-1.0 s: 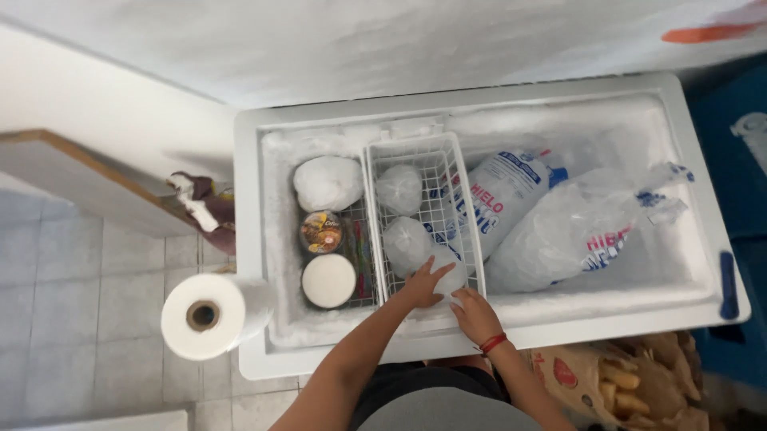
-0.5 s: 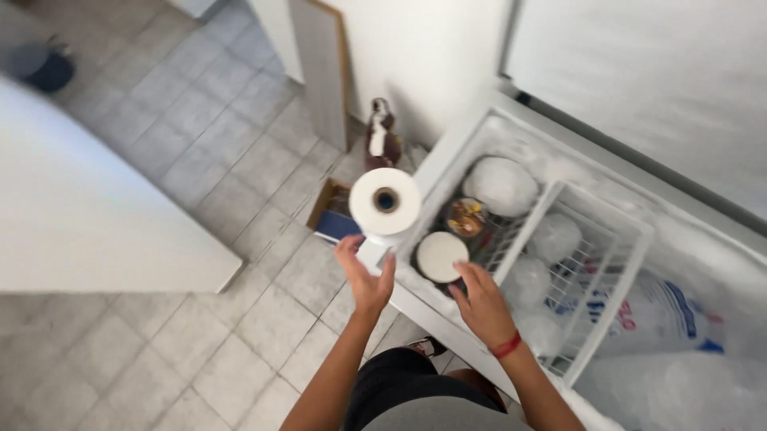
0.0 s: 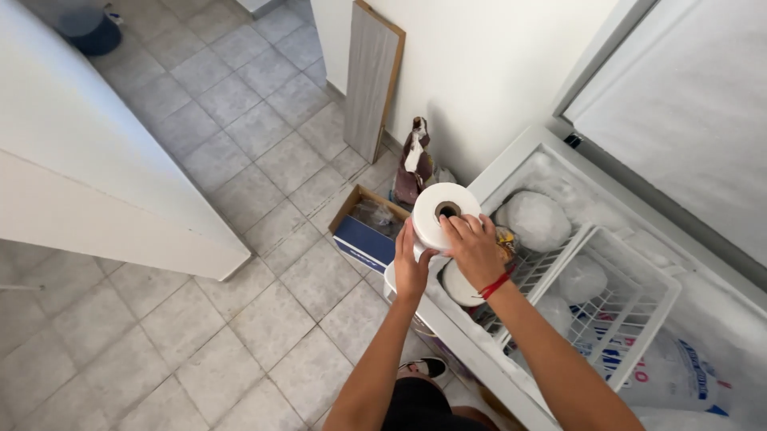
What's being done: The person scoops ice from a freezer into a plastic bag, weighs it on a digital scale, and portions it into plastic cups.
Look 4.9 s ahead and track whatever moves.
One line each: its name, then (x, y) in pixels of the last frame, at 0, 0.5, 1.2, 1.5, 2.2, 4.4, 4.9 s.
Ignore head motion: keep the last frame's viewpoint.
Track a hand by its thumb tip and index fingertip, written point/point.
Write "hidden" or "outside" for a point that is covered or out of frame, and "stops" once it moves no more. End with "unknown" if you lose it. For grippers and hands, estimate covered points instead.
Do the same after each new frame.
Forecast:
white roll of plastic bags: (443, 219) (441, 219) (457, 219) (458, 225) (457, 219) hidden hidden
clear plastic bag: hidden (400, 284) (375, 293) (360, 289) (356, 327) hidden outside
left hand: (437, 249)/(409, 220) (384, 301)/(380, 297) (334, 296)/(337, 299) (330, 310)/(325, 315) (321, 320)/(319, 317) unknown
right hand: (448, 253)/(442, 218) (441, 267)/(441, 215) (448, 256)/(455, 221) (449, 255)/(462, 222) (400, 289)/(408, 269) unknown

